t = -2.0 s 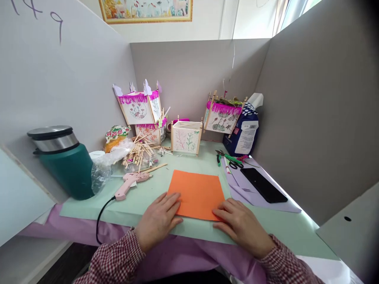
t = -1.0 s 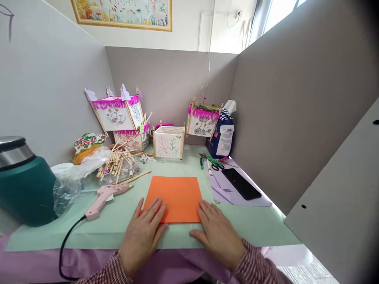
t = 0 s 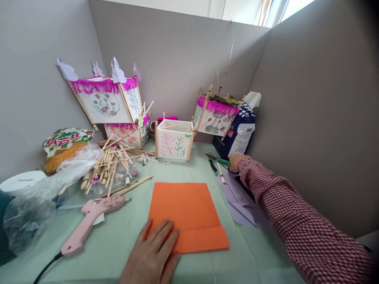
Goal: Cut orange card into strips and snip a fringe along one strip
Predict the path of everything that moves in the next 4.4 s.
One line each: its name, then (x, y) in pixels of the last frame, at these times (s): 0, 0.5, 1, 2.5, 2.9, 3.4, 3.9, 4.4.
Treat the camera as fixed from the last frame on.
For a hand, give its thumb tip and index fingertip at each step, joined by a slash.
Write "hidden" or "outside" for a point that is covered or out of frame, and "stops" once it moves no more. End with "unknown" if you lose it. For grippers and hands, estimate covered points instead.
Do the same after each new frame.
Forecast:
orange card sheet: (185, 214) (184, 209) (179, 211) (181, 212) (182, 212) (175, 203) stops
black-handled scissors: (229, 167) (266, 233) (262, 255) (283, 279) (254, 272) (246, 272) (237, 264) outside
left hand: (175, 255)/(181, 233) (193, 267)/(195, 233) (192, 255)/(198, 240) (191, 261)/(198, 243) outside/(200, 235) (222, 235)/(216, 211) (224, 241)/(214, 211) (222, 238)/(214, 211)
right hand: (232, 169)/(231, 164) (279, 242)/(270, 231) (263, 271)/(263, 251) outside (260, 279)/(255, 280) (250, 277)/(247, 277) (238, 266)/(241, 270) outside

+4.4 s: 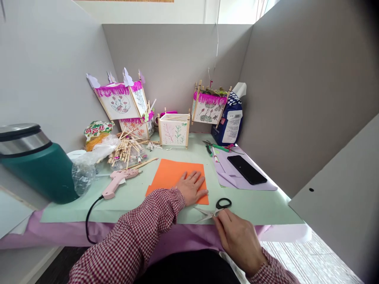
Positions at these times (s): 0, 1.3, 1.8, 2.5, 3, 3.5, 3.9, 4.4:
orange card sheet: (178, 176) (186, 178) (187, 178) (187, 178) (190, 180) (192, 181) stops
black-handled scissors: (216, 213) (222, 207) (215, 206) (210, 208) (217, 206) (212, 205) (206, 207) (201, 210)
left hand: (207, 191)/(205, 178) (204, 194)/(207, 188) (199, 203)/(208, 196) (199, 203)/(208, 196) (209, 205)/(213, 195) (197, 201)/(206, 193) stops
right hand: (217, 220)/(220, 228) (224, 209)/(228, 216) (216, 208)/(218, 212) (211, 212)/(214, 217) (218, 209)/(222, 214) (213, 208)/(217, 213) (208, 209)/(212, 215) (202, 213)/(207, 220)

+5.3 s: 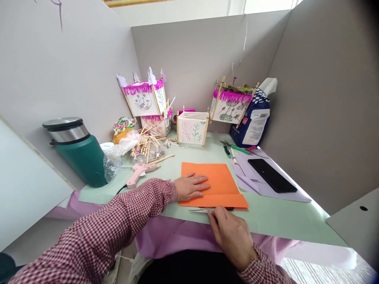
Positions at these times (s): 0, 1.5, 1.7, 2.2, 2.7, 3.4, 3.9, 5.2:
orange card sheet: (210, 184) (208, 180) (208, 180) (203, 184) (192, 160) (196, 159) stops
folded orange card strip: hidden (215, 195) (212, 189) (200, 172) (199, 170) (206, 176) (203, 176) (201, 186)
black-handled scissors: (211, 211) (242, 178) (247, 179) (254, 180) (254, 180) (254, 180) (254, 180) (247, 183)
left hand: (203, 195)/(211, 187) (205, 207)/(205, 186) (199, 191)/(199, 184) (189, 178)/(190, 172) (188, 177)/(188, 168) (190, 178)/(191, 184) (185, 174)/(187, 174) (204, 190)/(205, 187)
right hand: (211, 214)/(215, 221) (239, 180)/(243, 180) (248, 182)/(248, 180) (221, 204)/(219, 193) (202, 174)/(207, 176) (227, 171)/(226, 160) (228, 167)/(227, 178) (246, 186)/(250, 190)

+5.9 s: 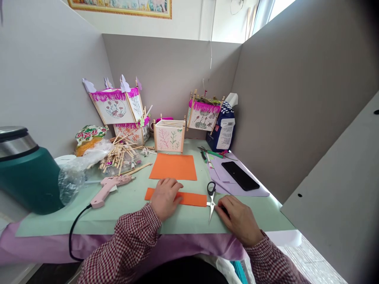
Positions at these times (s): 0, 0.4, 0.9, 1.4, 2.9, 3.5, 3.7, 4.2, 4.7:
folded orange card strip: (177, 197) (176, 197) (180, 199) hidden (181, 200) (182, 201) (182, 202) (183, 202) (194, 204)
black-handled scissors: (212, 202) (210, 206) (214, 205) (214, 209) (212, 208) (214, 211) (212, 213) (208, 217) (216, 206)
left hand: (182, 196)/(184, 190) (200, 203)/(203, 191) (209, 204)/(205, 188) unknown
right hand: (218, 206)/(221, 209) (216, 210)/(218, 213) (219, 209)/(221, 211) (222, 215)/(224, 221) (220, 212)/(222, 217) (219, 216)/(220, 222) (217, 218)/(218, 224) (212, 221)/(214, 228) (222, 208)/(222, 210)

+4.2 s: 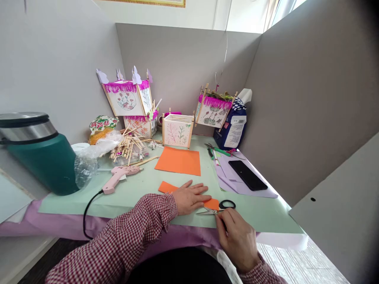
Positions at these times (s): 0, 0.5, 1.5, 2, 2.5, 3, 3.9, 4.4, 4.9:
folded orange card strip: (189, 196) (200, 199) (200, 202) (200, 203) (201, 202) (202, 197) (200, 200) stops
black-handled scissors: (217, 211) (223, 201) (222, 206) (219, 210) (219, 207) (219, 200) (217, 203) (213, 206) (209, 214)
left hand: (205, 204)/(212, 198) (214, 195)/(210, 189) unknown
right hand: (218, 216)/(219, 223) (228, 205)/(227, 207) (227, 211)/(226, 215) (223, 214)/(223, 218) (223, 209)/(223, 212) (224, 203)/(222, 203) (222, 204)/(220, 207) (218, 208)/(216, 211) (215, 220)/(212, 222)

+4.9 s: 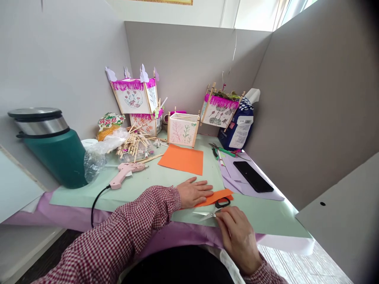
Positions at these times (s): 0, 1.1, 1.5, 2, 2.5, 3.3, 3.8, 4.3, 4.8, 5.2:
folded orange card strip: (205, 200) (205, 200) (205, 199) (206, 200) (206, 201) (206, 200) (206, 197) (202, 190) stops
black-handled scissors: (214, 213) (242, 208) (241, 206) (217, 204) (213, 206) (209, 208) (206, 206) (206, 200) (203, 203) (198, 205)
right hand: (220, 219)/(218, 221) (245, 211)/(246, 215) (244, 209)/(244, 212) (221, 208)/(220, 213) (220, 210)/(217, 213) (214, 213)/(210, 215) (211, 212)/(207, 214) (212, 203)/(210, 205) (208, 205)/(205, 207) (204, 206)/(200, 210)

